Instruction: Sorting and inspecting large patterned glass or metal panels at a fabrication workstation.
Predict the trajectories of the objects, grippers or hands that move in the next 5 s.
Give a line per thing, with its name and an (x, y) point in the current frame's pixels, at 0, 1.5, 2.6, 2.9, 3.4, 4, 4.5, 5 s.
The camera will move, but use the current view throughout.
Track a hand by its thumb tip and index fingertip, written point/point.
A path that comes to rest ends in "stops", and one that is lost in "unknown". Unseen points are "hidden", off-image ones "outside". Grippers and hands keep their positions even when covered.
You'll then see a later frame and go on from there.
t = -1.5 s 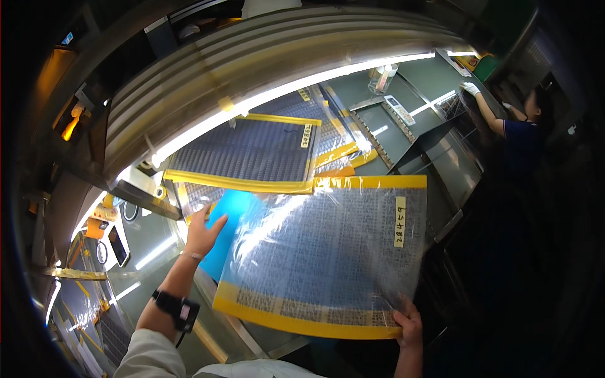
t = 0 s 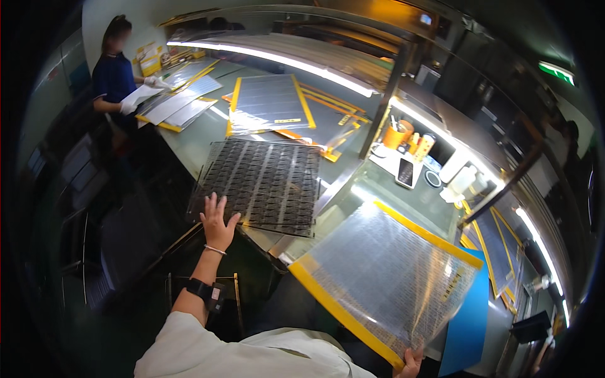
clear sleeve with yellow taped edges: (388, 279) (380, 251) (457, 274) stops
clear film with black circuit pattern: (260, 184) (210, 155) (319, 215) (320, 216) (320, 215) (316, 214) (354, 235) (495, 322)
left hand: (238, 217)/(224, 200) (145, 215)/(151, 207) (198, 238)/(202, 234) (198, 241)/(203, 237) (197, 241)/(202, 241) (196, 242)/(201, 243) (257, 249)/(262, 247) (414, 314)/(406, 302)
right hand: (408, 349)/(413, 341) (434, 308)/(444, 302) (393, 286)/(393, 276) (391, 285)/(391, 279) (391, 284)/(388, 286) (391, 284)/(386, 291) (384, 298)/(378, 293) outside

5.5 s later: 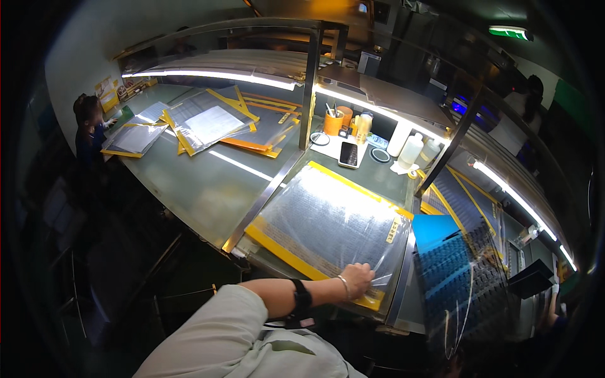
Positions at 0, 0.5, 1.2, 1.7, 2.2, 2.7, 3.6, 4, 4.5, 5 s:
clear sleeve with yellow taped edges: (331, 232) (331, 228) (323, 225) (326, 217) (312, 221) (289, 226) (400, 254) (487, 223) (468, 210) (467, 210)
clear film with black circuit pattern: (463, 288) (431, 309) (396, 330) (365, 339) (383, 308) (289, 230) (396, 256) (484, 224) (469, 210) hidden
left hand: (364, 284)/(364, 279) (334, 300)/(329, 287) (343, 296)/(341, 293) (311, 257)/(300, 259) (298, 291)/(295, 288) (306, 298)/(304, 295) (254, 252)/(255, 250) (321, 260)/(325, 251) (324, 279)/(332, 248) (331, 275)/(337, 247)
right hand: (456, 358)/(459, 352) (439, 371)/(439, 366) outside/(425, 375) (417, 368)/(412, 367) (418, 347)/(417, 341) (328, 278)/(319, 294) (426, 319)/(431, 308) (497, 268)/(499, 264) (486, 255)/(488, 254) (457, 323)/(470, 317)

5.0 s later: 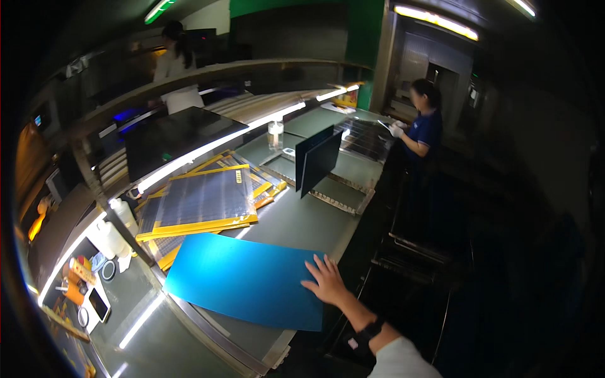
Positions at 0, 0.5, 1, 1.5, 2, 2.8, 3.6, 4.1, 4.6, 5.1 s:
plain blue panel: (248, 279) (248, 279) (245, 279) (255, 288) (266, 291) (262, 285) (256, 285) (274, 265) (258, 262) (257, 270)
right hand: (305, 280)/(307, 261) (314, 291)/(325, 277) (311, 306)/(312, 313) (321, 319)/(317, 315) (347, 323)/(342, 318) (319, 321)/(310, 321) (327, 316)/(322, 315) (352, 287)/(344, 290) (334, 272)/(327, 278) (330, 275)/(324, 278)

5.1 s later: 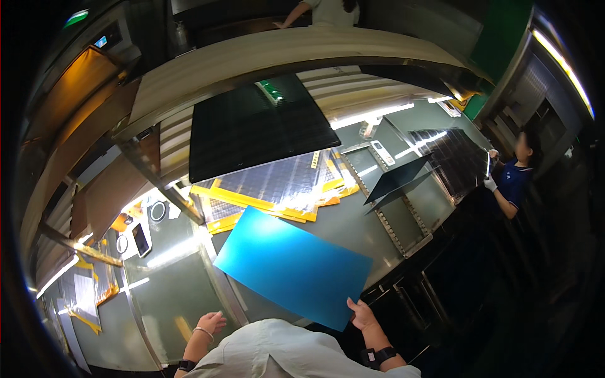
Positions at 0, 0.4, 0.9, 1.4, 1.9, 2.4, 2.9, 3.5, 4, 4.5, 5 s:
plain blue panel: (293, 266) (304, 261) (326, 281) (328, 273) (364, 265) stops
clear film with dense black grid pattern: (257, 125) (257, 125) (255, 133) (251, 188) (274, 222) (293, 254) (293, 260) (297, 266) stops
plain blue panel: (257, 125) (257, 125) (255, 133) (251, 188) (274, 222) (293, 254) (293, 260) (297, 266) stops
left hand: (218, 312)/(219, 314) (171, 181)/(196, 183) (207, 191)/(212, 189) (225, 240)/(236, 234) (233, 287)/(239, 273) (250, 317)/(257, 304) (256, 310)/(253, 314) (262, 348)/(266, 328) (254, 341)/(264, 328) (252, 340)/(263, 325) (260, 348)/(258, 332)
right hand: (348, 299)/(343, 296) (358, 305)/(352, 301) (375, 331)/(369, 323) (353, 304)/(348, 298) (354, 298)/(351, 302) (359, 328)/(349, 318) (346, 319)/(341, 325) outside outside outside unknown

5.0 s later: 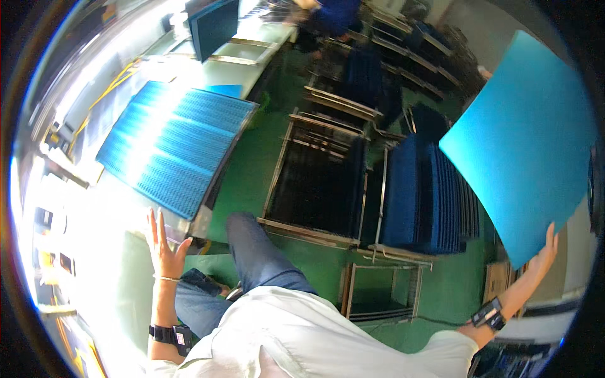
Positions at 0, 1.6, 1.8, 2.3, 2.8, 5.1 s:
plain blue panel: (525, 142) (148, 298) (148, 294) (144, 280) (147, 282) hidden
left hand: (188, 241)/(160, 211) outside outside outside (173, 377)/(182, 373) unknown
right hand: (552, 224)/(551, 222) (183, 259)/(188, 267) (182, 265)/(188, 274) (179, 268)/(186, 280) (312, 196)/(316, 192) (189, 202)/(187, 186)

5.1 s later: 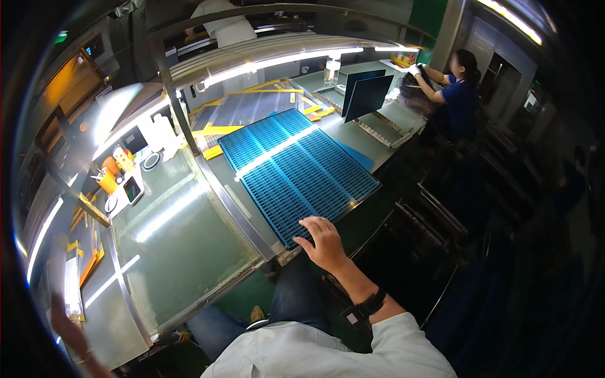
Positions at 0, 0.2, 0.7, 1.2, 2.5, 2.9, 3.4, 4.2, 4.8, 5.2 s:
clear film with dense black grid pattern: (295, 172) (295, 172) (295, 172) (295, 172) (289, 103) (282, 123) (257, 207) (184, 250) (186, 270) (187, 272)
plain blue panel: (80, 189) (169, 248) (196, 263) stops
left hand: (78, 300)/(71, 279) (148, 310)/(148, 295) (203, 321)/(195, 307) (230, 244)/(227, 221) (293, 198)/(270, 172) (295, 194)/(271, 171) (225, 194)/(209, 186) (108, 269)/(112, 269) (113, 290)/(116, 290) (115, 292)/(119, 292)
right hand: (297, 238)/(303, 225) (290, 252)/(292, 230) (283, 258)/(285, 232) (285, 253)/(290, 241) (377, 131)/(369, 130) (331, 140)/(333, 134) (380, 194)/(375, 191) (284, 258)/(285, 257) (279, 269)/(286, 271) (279, 268)/(285, 269)

